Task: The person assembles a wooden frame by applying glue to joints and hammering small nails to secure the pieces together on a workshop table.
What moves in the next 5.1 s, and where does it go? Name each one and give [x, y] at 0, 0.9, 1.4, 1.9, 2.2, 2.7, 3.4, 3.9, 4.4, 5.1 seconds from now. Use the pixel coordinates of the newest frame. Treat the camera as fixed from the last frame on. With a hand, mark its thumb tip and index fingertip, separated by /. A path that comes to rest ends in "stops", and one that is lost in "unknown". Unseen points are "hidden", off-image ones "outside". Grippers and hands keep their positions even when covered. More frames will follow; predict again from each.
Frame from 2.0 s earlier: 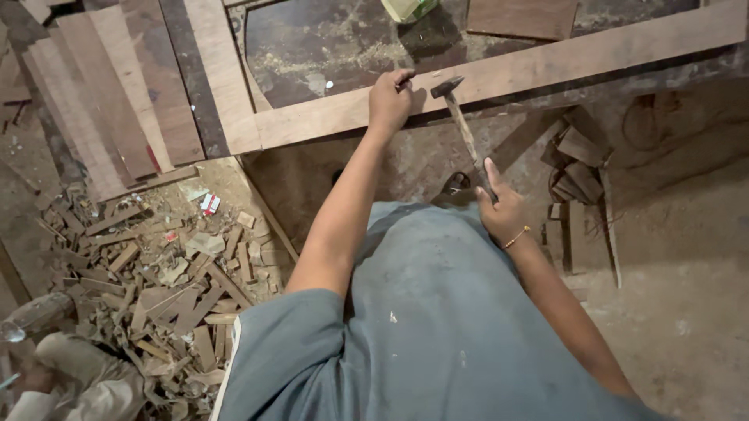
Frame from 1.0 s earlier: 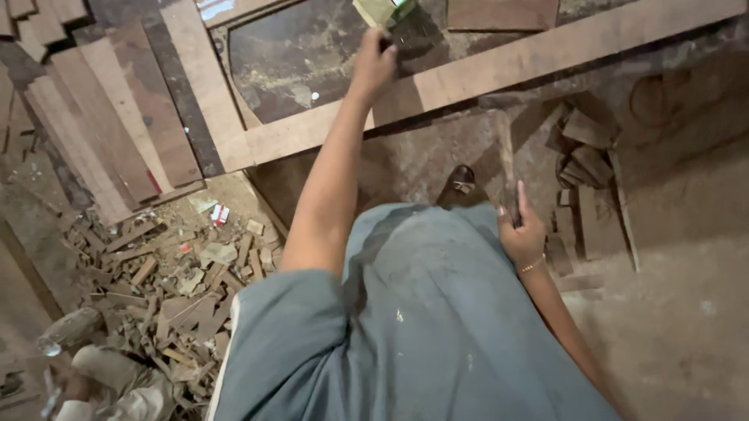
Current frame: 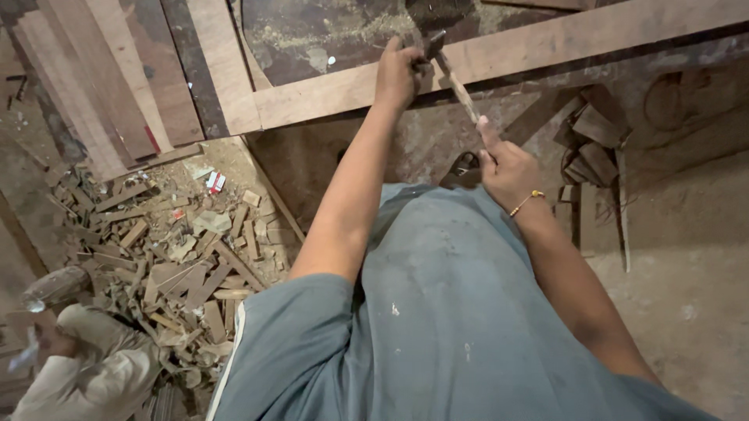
wooden-handled hammer: [460, 91] [460, 96] [481, 86] [471, 90] [470, 97] [490, 114] [499, 91] [530, 85] [503, 96] [549, 138]
left hand: [415, 68]/[421, 63] [401, 69]/[406, 52] [381, 78]/[382, 83] [390, 83]/[391, 72] [385, 78]/[392, 80] [408, 73]/[410, 67] [463, 55]/[467, 49] [437, 45]/[438, 26] [440, 40]/[440, 38] [459, 42]/[460, 34]
right hand: [481, 155]/[480, 120] [483, 156]/[480, 119] [487, 156]/[488, 120] [488, 150]/[493, 133] [486, 157]/[486, 125] [492, 177]/[502, 144] [513, 153]/[516, 116] [524, 150]/[543, 121] [512, 156]/[518, 122] [532, 191]/[559, 164]

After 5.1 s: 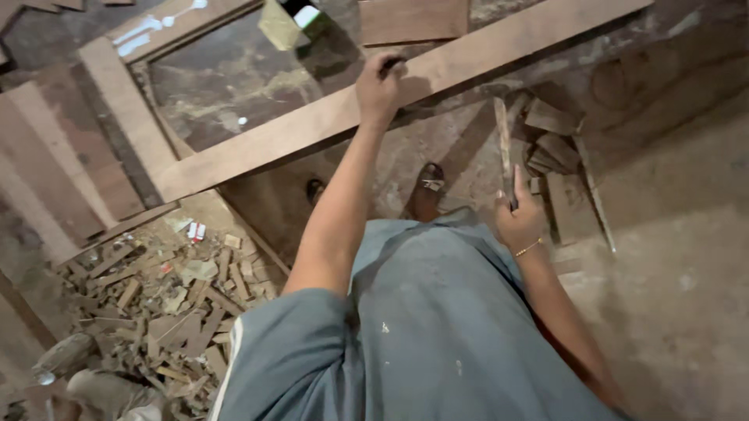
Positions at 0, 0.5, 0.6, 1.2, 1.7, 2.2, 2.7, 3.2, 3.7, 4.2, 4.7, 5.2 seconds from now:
wooden-handled hammer: [504, 140] [453, 93] [446, 98] [451, 112] [464, 103] [454, 122] [492, 148] [550, 137] [516, 117] [500, 112] [519, 103] [533, 114]
small green cardboard nail box: [293, 20] [293, 20] [293, 20] [293, 20] [293, 20] [293, 20] [253, 58] [252, 82] [278, 63] stops
left hand: [398, 63]/[396, 56] [412, 75]/[413, 70] [414, 76]/[414, 70] [416, 76]/[403, 55] [395, 87]/[402, 52] [399, 83]/[398, 54] [276, 68]/[270, 60] [236, 79]/[232, 81] [441, 88]/[443, 80] [451, 91]/[453, 82] [443, 90]/[442, 79] [310, 67]/[304, 59]
right hand: [497, 195]/[518, 165] [479, 155]/[474, 118] [475, 157]/[468, 120] [475, 162]/[471, 126] [486, 157]/[486, 126] [480, 169]/[479, 162] [505, 199]/[508, 170] [540, 190]/[560, 162] [539, 169]/[545, 154] [535, 163]/[526, 127] [541, 159]/[545, 129] [552, 170]/[559, 138]

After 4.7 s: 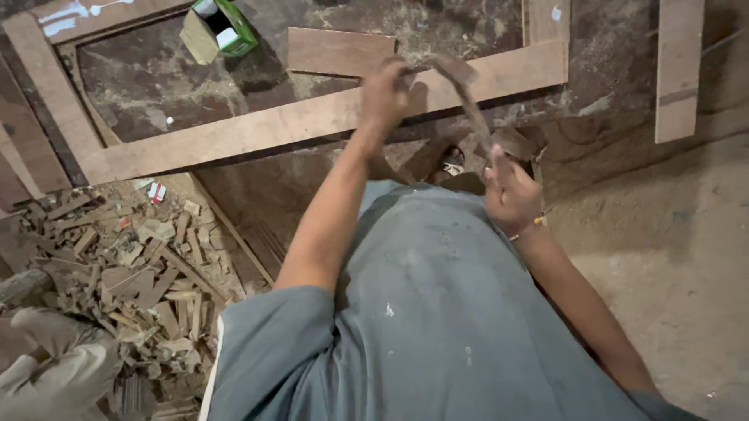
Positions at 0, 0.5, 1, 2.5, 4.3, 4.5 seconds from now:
wooden-handled hammer: [474, 113] [487, 125] [531, 135] [456, 111] [458, 115] [458, 136]
small green cardboard nail box: [221, 30] [221, 30] [221, 30] [221, 30] [243, 48] [250, 55]
left hand: [408, 82]/[408, 70] [266, 36]/[259, 26] [449, 94]/[453, 83] [413, 86]/[415, 79] [233, 48]/[219, 44] [228, 38]/[211, 39]
right hand: [487, 172]/[493, 145] [497, 183]/[506, 154] [518, 190]/[534, 166] [481, 165]/[477, 133] [474, 166]/[472, 145] [483, 171]/[477, 144]

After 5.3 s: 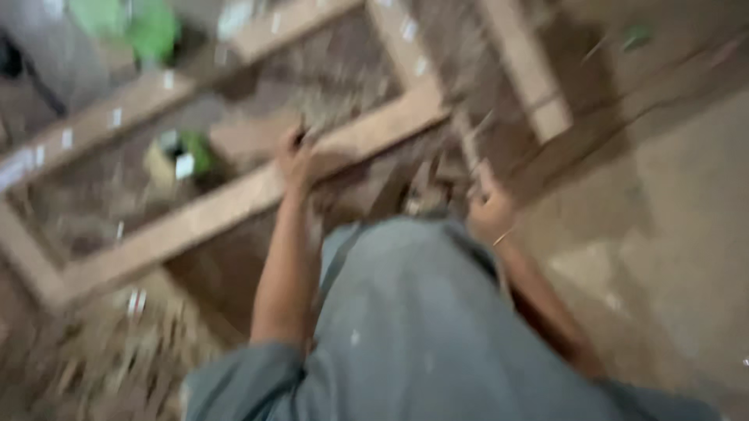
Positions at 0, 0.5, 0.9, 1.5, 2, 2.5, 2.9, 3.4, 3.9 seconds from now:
wooden-handled hammer: [469, 147] [412, 158] [396, 150] [403, 149] [453, 150] [409, 154] [446, 150] [429, 128] [425, 132]
small green cardboard nail box: [180, 158] [180, 158] [180, 158] [180, 158] [186, 153] [174, 135] stops
left hand: [310, 133]/[308, 125] [365, 136]/[367, 130] [365, 137]/[366, 128] [295, 131]/[280, 116] [184, 156]/[180, 150] [172, 142]/[169, 143] [371, 118]/[371, 108] [391, 112]/[395, 104] [387, 116]/[384, 85]
right hand: [476, 188]/[484, 160] [431, 200]/[430, 172] [421, 191]/[414, 165] [426, 191]/[418, 166] [431, 199]/[435, 184] [423, 200]/[423, 176] [447, 192]/[460, 163] [447, 176]/[444, 147] [448, 179]/[443, 171]

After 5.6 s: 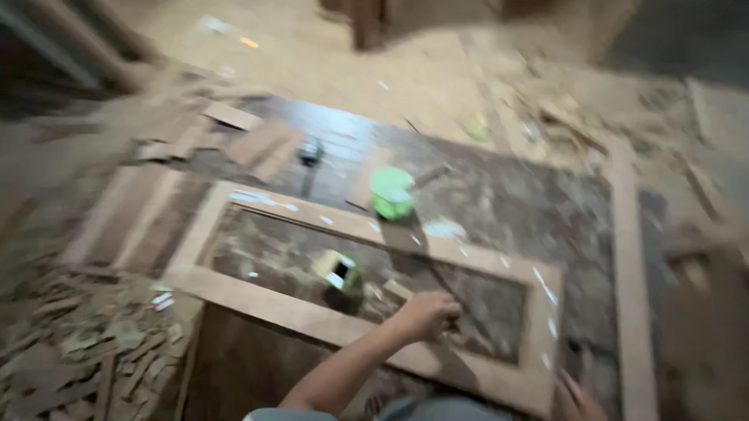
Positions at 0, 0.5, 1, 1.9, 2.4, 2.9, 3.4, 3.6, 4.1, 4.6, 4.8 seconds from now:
wooden-handled hammer: [585, 374] [585, 374] [585, 374] [585, 374] [585, 374] [585, 374] [585, 374] [585, 374] [559, 395] [540, 385] [531, 375]
small green cardboard nail box: [338, 271] [338, 271] [338, 271] [338, 271] [338, 271] [343, 265] [392, 291] [394, 300] [388, 268] stops
short rectangular plywood piece: [419, 304] [555, 306] [536, 320] [532, 330] [527, 332] [494, 323] stops
left hand: [454, 323]/[450, 317] [525, 331]/[525, 316] [527, 340]/[520, 331] [522, 349]/[515, 343] [437, 293]/[433, 284] [336, 258]/[336, 258] [386, 289]/[387, 288] [390, 291]/[390, 288] [451, 314]/[451, 303] [503, 337]/[504, 332] [499, 337]/[502, 333]
right hand: [543, 354]/[534, 362] [561, 342]/[566, 324] [538, 356]/[548, 342] [536, 360]/[546, 359] [532, 362]/[543, 361] [535, 363]/[548, 363] [536, 367]/[547, 371] [538, 375]/[554, 376] [554, 389]/[557, 389] [538, 397]/[548, 406] [533, 389]/[542, 395]

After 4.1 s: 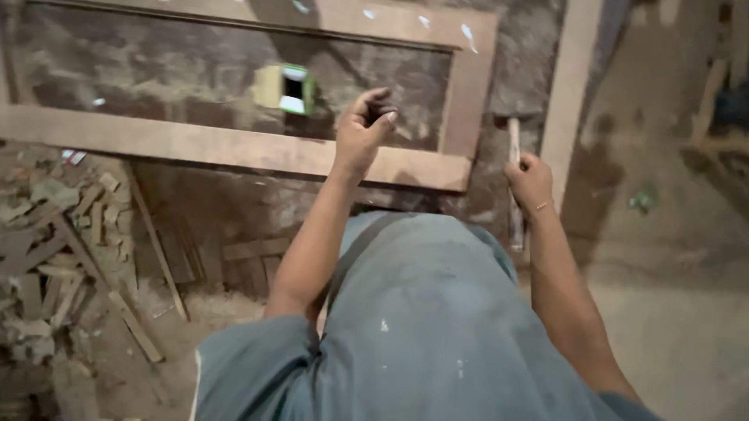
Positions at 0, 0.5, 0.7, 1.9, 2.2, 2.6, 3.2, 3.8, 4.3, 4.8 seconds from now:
wooden-handled hammer: [515, 164] [495, 166] [485, 158] [479, 170] [477, 173] [474, 171] [467, 176] [487, 172] [488, 127] [515, 169]
small green cardboard nail box: [288, 89] [288, 89] [288, 89] [288, 89] [288, 89] [288, 89] [288, 89] [288, 89] [312, 83] [311, 83]
left hand: [389, 116]/[387, 100] [458, 121]/[460, 115] [453, 120]/[457, 116] [457, 103]/[432, 81] [457, 104]/[433, 81] [456, 104]/[436, 79] [453, 108]/[431, 82] [440, 106]/[431, 89] [296, 91]/[293, 81] [297, 85]/[294, 78]
right hand: [511, 162]/[514, 160] [494, 180]/[503, 184] [490, 173]/[499, 175] [488, 198]/[497, 202] [484, 194]/[498, 205] [484, 199]/[495, 205] [478, 200]/[489, 208] [481, 186]/[493, 194] [480, 162]/[491, 163] [503, 194]/[508, 197]

